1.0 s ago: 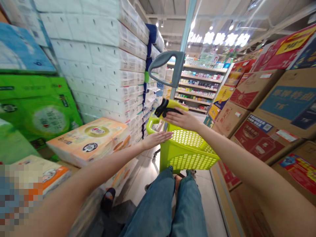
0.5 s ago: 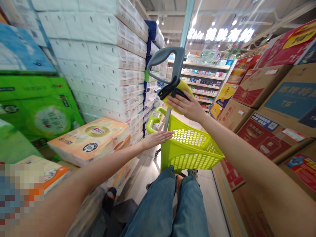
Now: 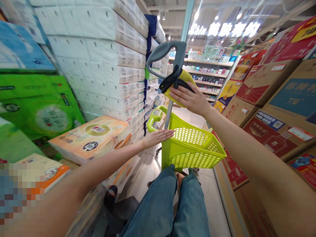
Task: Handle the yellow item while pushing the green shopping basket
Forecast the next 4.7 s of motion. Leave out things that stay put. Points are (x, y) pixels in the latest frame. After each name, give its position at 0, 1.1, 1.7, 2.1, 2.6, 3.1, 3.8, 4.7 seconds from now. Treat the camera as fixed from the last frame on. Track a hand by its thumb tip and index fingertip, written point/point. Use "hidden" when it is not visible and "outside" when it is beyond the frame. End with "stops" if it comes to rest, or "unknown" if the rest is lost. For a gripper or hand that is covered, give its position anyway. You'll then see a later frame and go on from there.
yellow cloth with dark edging: (177, 82) (169, 112) (172, 106) (171, 110) (174, 92) (169, 113) (169, 115) (169, 107)
right hand: (182, 100)/(171, 95) (176, 123)/(165, 124) (176, 120)/(166, 118) (177, 121)/(166, 122) (179, 109)/(167, 106) (176, 124)/(165, 124) (175, 126)/(165, 126) (175, 121)/(164, 120)

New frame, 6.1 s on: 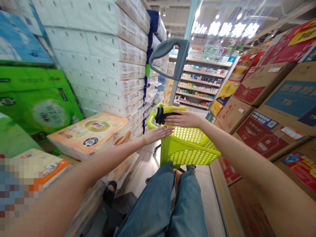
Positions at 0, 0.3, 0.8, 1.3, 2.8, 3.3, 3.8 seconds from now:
yellow cloth with dark edging: (168, 114) (177, 78) (169, 117) (177, 78) (169, 113) (175, 88) (172, 103)
right hand: (175, 124)/(164, 126) (182, 97)/(170, 93) (174, 128)/(164, 128) (182, 97)/(170, 90) (175, 124)/(164, 124) (179, 106)/(169, 101) (179, 113)/(167, 113)

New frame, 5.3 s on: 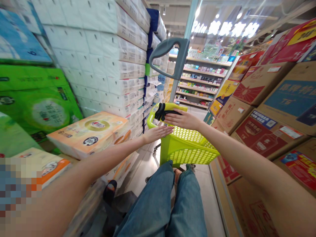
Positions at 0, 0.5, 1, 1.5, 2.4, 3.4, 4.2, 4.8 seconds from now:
yellow cloth with dark edging: (169, 111) (179, 74) (169, 115) (178, 76) (178, 140) (174, 146) (158, 143) (176, 149)
green wheeled shopping basket: (183, 141) (185, 140) (183, 141) (185, 140) (185, 140) (171, 135) (166, 137) (163, 137)
left hand: (161, 132)/(172, 132) (161, 132)/(172, 131) (161, 133)/(172, 132) (160, 132)/(172, 132) (158, 137)/(167, 135) (146, 148)/(151, 136) (145, 151)/(149, 139) (141, 151)/(147, 138)
right hand: (174, 123)/(164, 123) (184, 94)/(173, 89) (175, 126)/(164, 126) (182, 94)/(172, 89) (181, 149)/(174, 137) (174, 157)/(170, 142) (156, 158)/(153, 140) (176, 161)/(173, 145)

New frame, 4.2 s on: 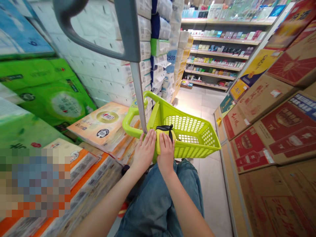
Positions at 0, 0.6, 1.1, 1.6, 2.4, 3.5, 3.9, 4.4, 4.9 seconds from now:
yellow cloth with dark edging: (165, 136) (186, 141) (180, 141) (171, 139) (173, 139) (179, 139) (163, 136) (180, 140) (174, 138)
green wheeled shopping basket: (175, 131) (171, 131) (168, 130) (167, 131) (167, 130) (167, 130) (169, 131) stops
left hand: (152, 145)/(156, 133) (148, 145)/(154, 132) (143, 144)/(149, 130) (143, 144)/(150, 131) (145, 144)/(150, 130) stops
right hand: (164, 151)/(160, 134) (185, 153)/(182, 138) (175, 153)/(175, 136) (172, 153)/(168, 136) (176, 153)/(172, 136) (175, 153)/(175, 136) (162, 150)/(158, 132) (175, 151)/(176, 135) (175, 154)/(171, 136)

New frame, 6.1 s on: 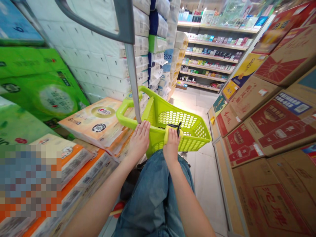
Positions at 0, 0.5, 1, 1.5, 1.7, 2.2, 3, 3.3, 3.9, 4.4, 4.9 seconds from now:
yellow cloth with dark edging: (173, 133) (175, 134) (157, 128) (181, 135) (166, 131) (174, 134) (169, 131) (183, 135) (172, 133) (166, 131) (181, 135)
right hand: (168, 144)/(169, 128) (176, 149)/(173, 132) (154, 141)/(151, 124) (178, 149)/(177, 132) (163, 144)/(162, 127) (175, 148)/(171, 131) (169, 146)/(165, 129) (179, 148)/(179, 132) (172, 147)/(168, 130) (163, 143)/(161, 127) (181, 149)/(177, 132)

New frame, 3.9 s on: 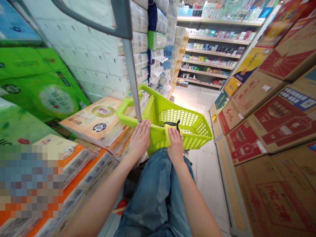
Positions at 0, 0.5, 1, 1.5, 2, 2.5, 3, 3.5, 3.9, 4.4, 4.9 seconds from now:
yellow cloth with dark edging: (173, 132) (167, 130) (183, 134) (159, 128) (185, 134) (159, 127) (185, 134) (160, 127) (181, 133) (161, 127) (178, 132)
right hand: (173, 145)/(169, 128) (164, 142)/(162, 126) (182, 148)/(178, 131) (157, 142)/(154, 124) (183, 148)/(180, 131) (157, 143)/(152, 124) (182, 148)/(181, 131) (160, 143)/(154, 124) (179, 149)/(175, 131) (159, 145)/(154, 126) (171, 148)/(176, 131)

